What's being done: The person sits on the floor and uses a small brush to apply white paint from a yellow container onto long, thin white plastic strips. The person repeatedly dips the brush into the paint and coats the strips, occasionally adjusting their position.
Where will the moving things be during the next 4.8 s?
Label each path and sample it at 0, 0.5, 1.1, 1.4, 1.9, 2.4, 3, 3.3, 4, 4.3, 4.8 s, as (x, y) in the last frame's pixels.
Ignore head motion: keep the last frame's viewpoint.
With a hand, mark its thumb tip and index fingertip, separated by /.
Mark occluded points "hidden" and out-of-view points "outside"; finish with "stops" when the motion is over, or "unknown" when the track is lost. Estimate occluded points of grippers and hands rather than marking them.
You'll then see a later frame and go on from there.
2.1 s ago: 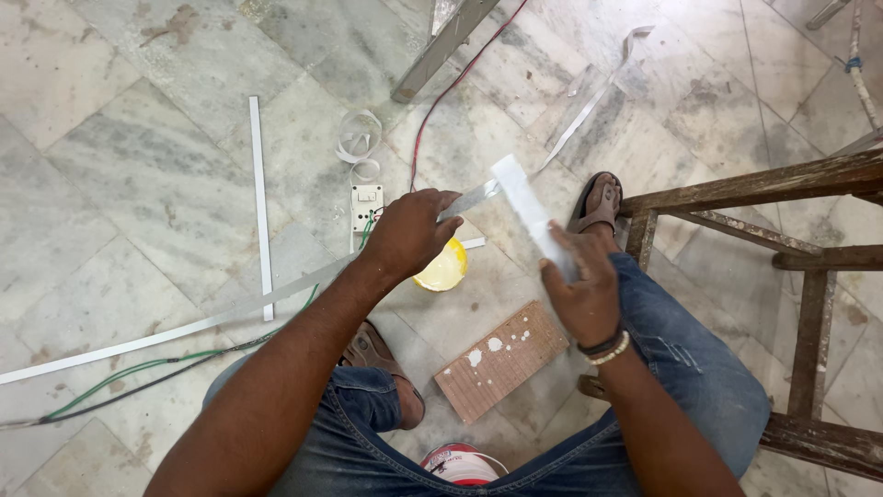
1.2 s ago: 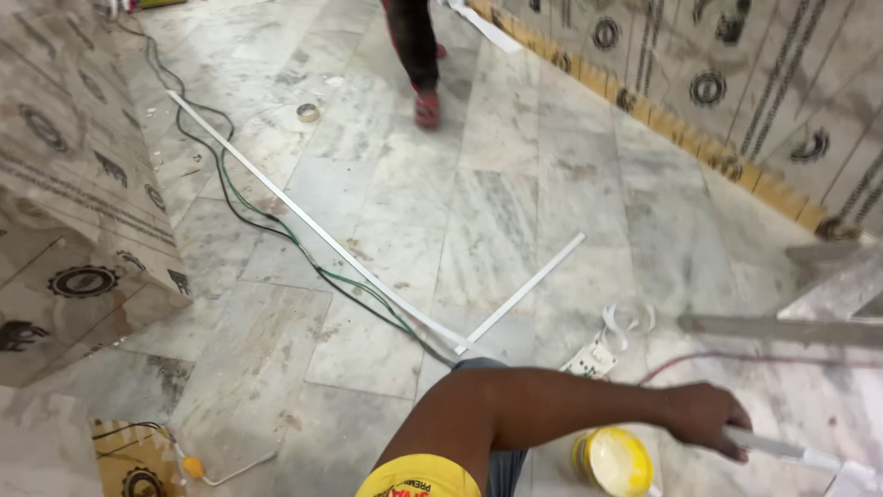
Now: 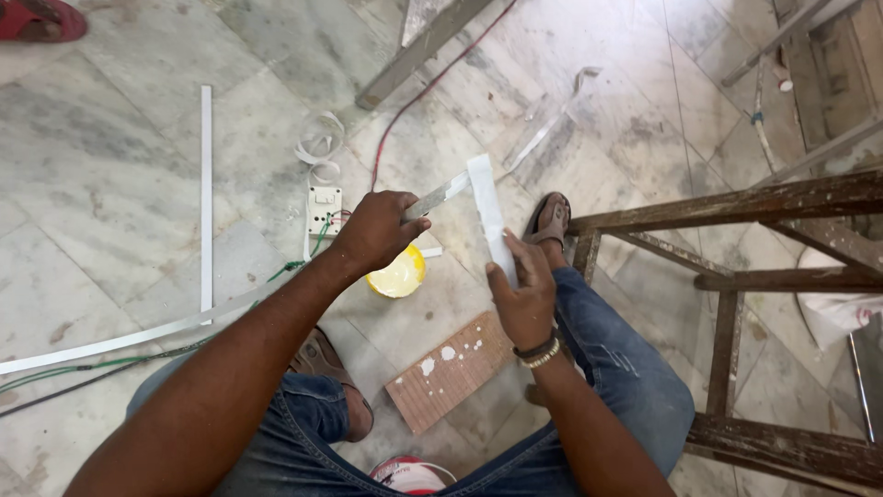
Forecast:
long white plastic strip: (432, 200) (460, 186) (431, 196) (455, 207) (477, 222) (493, 231) (493, 205) (471, 201) (477, 211) (476, 220) (471, 225)
short white and brown applicator strip (brush): (491, 221) (449, 247) (496, 225) (502, 221) (484, 236) (496, 251) (493, 231) (481, 219) (484, 218) (487, 228) (538, 223)
left hand: (427, 224)/(409, 224) (431, 225)/(424, 220) (428, 219)/(418, 213) (459, 229)/(435, 221) (474, 250)/(456, 241) (483, 263)/(470, 252) (482, 244)/(469, 228) (465, 238)/(447, 228) (474, 234)/(457, 230) (474, 240)/(459, 236) (466, 250)/(463, 230)
right hand: (488, 265)/(501, 233) (454, 289)/(466, 258) (487, 262)/(506, 234) (479, 251)/(502, 233) (558, 270)/(573, 257) (532, 204)/(530, 192) (535, 229)/(533, 222) (548, 222)/(543, 220) (535, 266)/(522, 258) (488, 271)/(485, 245) (514, 245)/(518, 225)

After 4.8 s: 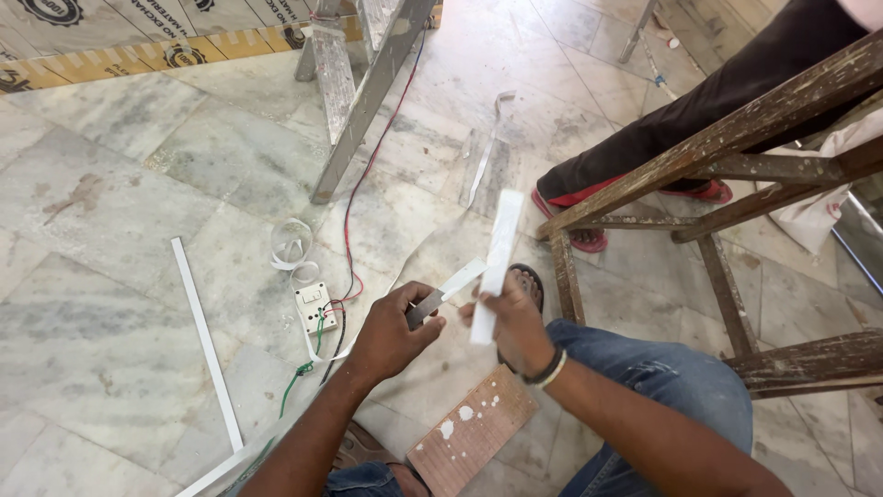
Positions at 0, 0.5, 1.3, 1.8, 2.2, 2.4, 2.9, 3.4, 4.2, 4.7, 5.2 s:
long white plastic strip: (437, 297) (448, 302) (437, 291) (410, 271) (404, 268) stops
short white and brown applicator strip (brush): (497, 266) (500, 257) (522, 234) (500, 256) (474, 271) (465, 274) (469, 278) (471, 273) (471, 269) (470, 265) (459, 275)
left hand: (442, 323)/(432, 304) (441, 327)/(430, 326) (416, 327)/(410, 310) (396, 308)/(386, 289) (391, 304)/(381, 283) (391, 304)/(381, 283) (391, 304)/(383, 283) (391, 304)/(381, 282) (392, 305)/(382, 283) (395, 305)/(385, 282) (392, 302)/(380, 277)
right hand: (485, 294)/(480, 274) (478, 302)/(478, 259) (502, 262)/(502, 235) (515, 277)/(491, 261) (487, 299)/(479, 273) (479, 305)/(472, 279) (481, 303)/(474, 281) (484, 301)/(476, 279) (481, 301)/(479, 277) (475, 302)/(484, 277) (464, 314)/(472, 291)

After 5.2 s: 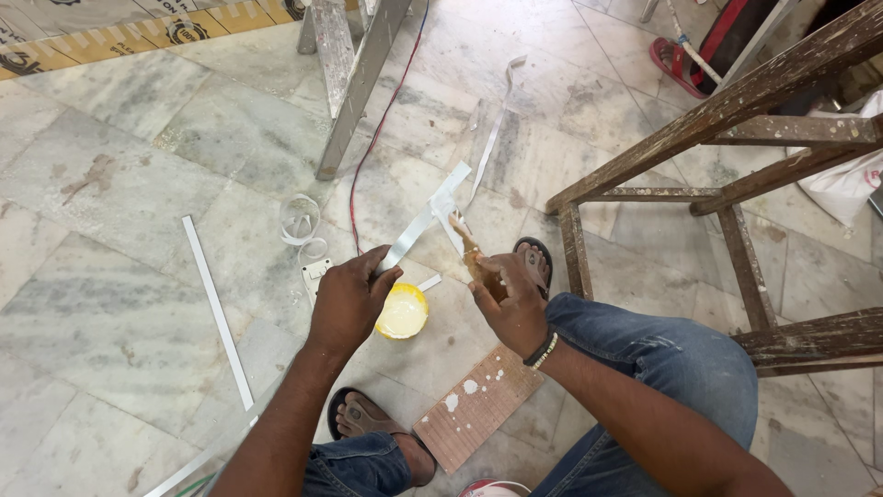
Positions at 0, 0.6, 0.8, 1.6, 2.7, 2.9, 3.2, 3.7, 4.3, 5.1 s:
long white plastic strip: (408, 239) (405, 232) (414, 236) (416, 231) (425, 238) (422, 250) (417, 247) (413, 225) (403, 219) (403, 221)
short white and brown applicator strip (brush): (468, 246) (496, 214) (466, 233) (494, 218) (490, 223) (452, 247) (456, 245) (510, 207) (517, 217) (505, 224)
left hand: (399, 273)/(386, 249) (398, 261)/(389, 244) (409, 264)/(401, 249) (411, 263)/(401, 244) (420, 263)/(412, 246) (426, 269)/(418, 251) (421, 267)/(414, 247) (399, 266)/(388, 249) (393, 259)/(380, 243) (396, 259)/(380, 238)
right hand: (474, 285)/(481, 262) (504, 252)/(509, 229) (480, 264)/(482, 240) (500, 255)/(508, 233) (493, 261)/(499, 236) (471, 282)/(475, 256) (470, 285)/(476, 257) (511, 237)/(516, 218) (518, 239)/(519, 225) (510, 244)/(510, 230)

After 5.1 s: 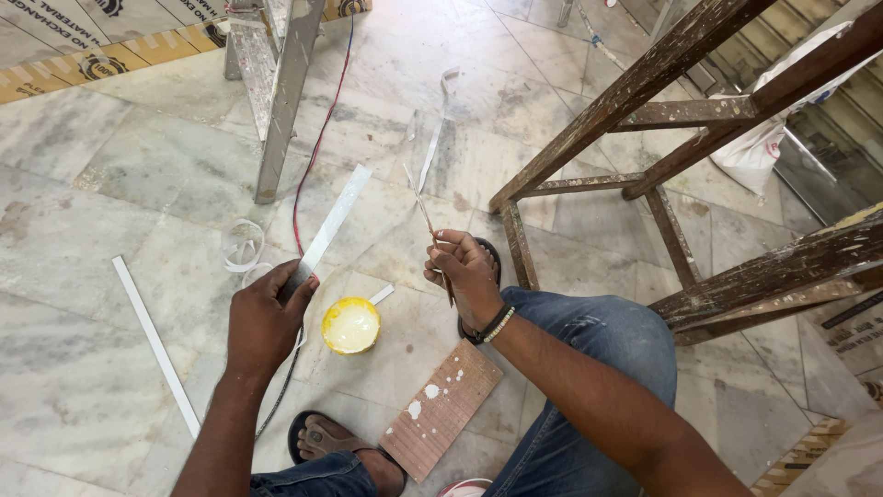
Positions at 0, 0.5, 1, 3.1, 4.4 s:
long white plastic strip: (320, 243) (321, 243) (320, 244) (235, 406) (303, 230)
short white and brown applicator strip (brush): (430, 232) (426, 231) (424, 232) hidden (370, 309)
left hand: (316, 283)/(299, 263) (317, 283)/(299, 263) (317, 284)/(298, 265) (333, 287)/(325, 271) (296, 270)/(281, 254)
right hand: (437, 251)/(437, 237) (434, 253)/(434, 239) (432, 253)/(432, 240) (361, 341)/(351, 339) (391, 315)/(382, 325)

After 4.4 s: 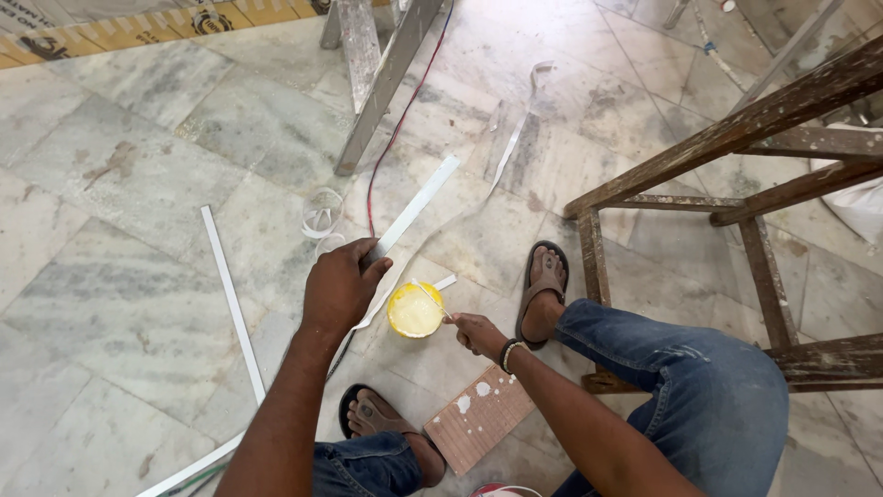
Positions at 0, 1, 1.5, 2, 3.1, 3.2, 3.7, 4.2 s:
long white plastic strip: (400, 224) (383, 210) (407, 231) (379, 242) (380, 230) (386, 230) (410, 249) (418, 207)
short white and brown applicator strip (brush): (436, 306) (468, 267) (472, 250) (431, 270) (446, 237) (456, 231) (439, 225) (451, 245)
left hand: (389, 262)/(375, 243) (376, 251)/(367, 243) (398, 264)/(385, 248) (376, 272)/(363, 254) (381, 263)/(367, 250) (385, 262)/(372, 249) (411, 272)/(400, 255) (391, 257)/(383, 231)
right hand: (456, 317)/(445, 325) (480, 271)/(455, 280) (486, 247)/(455, 275) (443, 270)/(429, 291) (454, 270)/(451, 239) (459, 266)/(462, 232) (443, 265)/(455, 236) (451, 282)/(461, 258)

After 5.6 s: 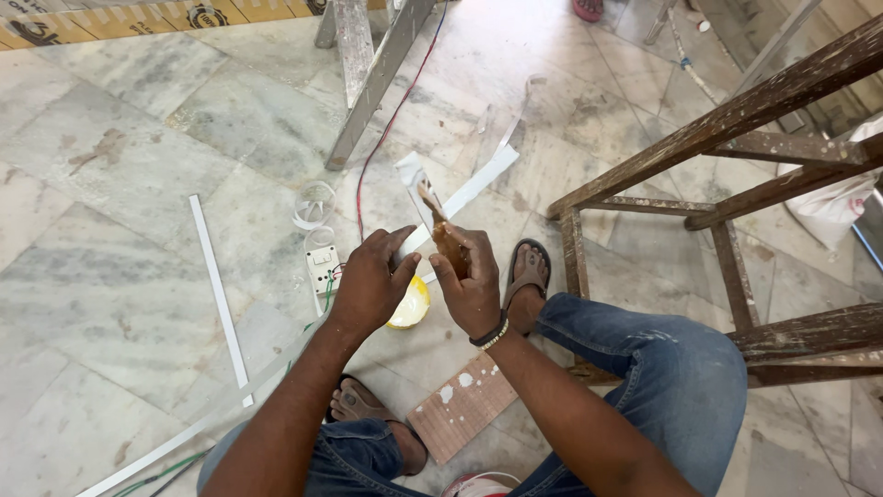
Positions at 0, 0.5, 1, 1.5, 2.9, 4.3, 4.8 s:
long white plastic strip: (418, 237) (407, 204) (418, 234) (438, 198) (431, 244) (486, 270) (486, 233)
short white and brown applicator strip (brush): (437, 217) (473, 220) (452, 215) (434, 246) (450, 220) (549, 251) (484, 299)
left hand: (418, 258)/(412, 226) (397, 238)/(389, 209) (418, 253)/(413, 224) (399, 251)/(392, 209) (426, 267)/(416, 245) (464, 312)/(453, 285) (452, 291)/(441, 269)
right hand: (432, 257)/(446, 227) (464, 254)/(479, 229) (452, 248)/(464, 225) (433, 277)/(447, 252) (450, 256)/(465, 230) (544, 285)/(554, 267) (486, 328)/(503, 304)

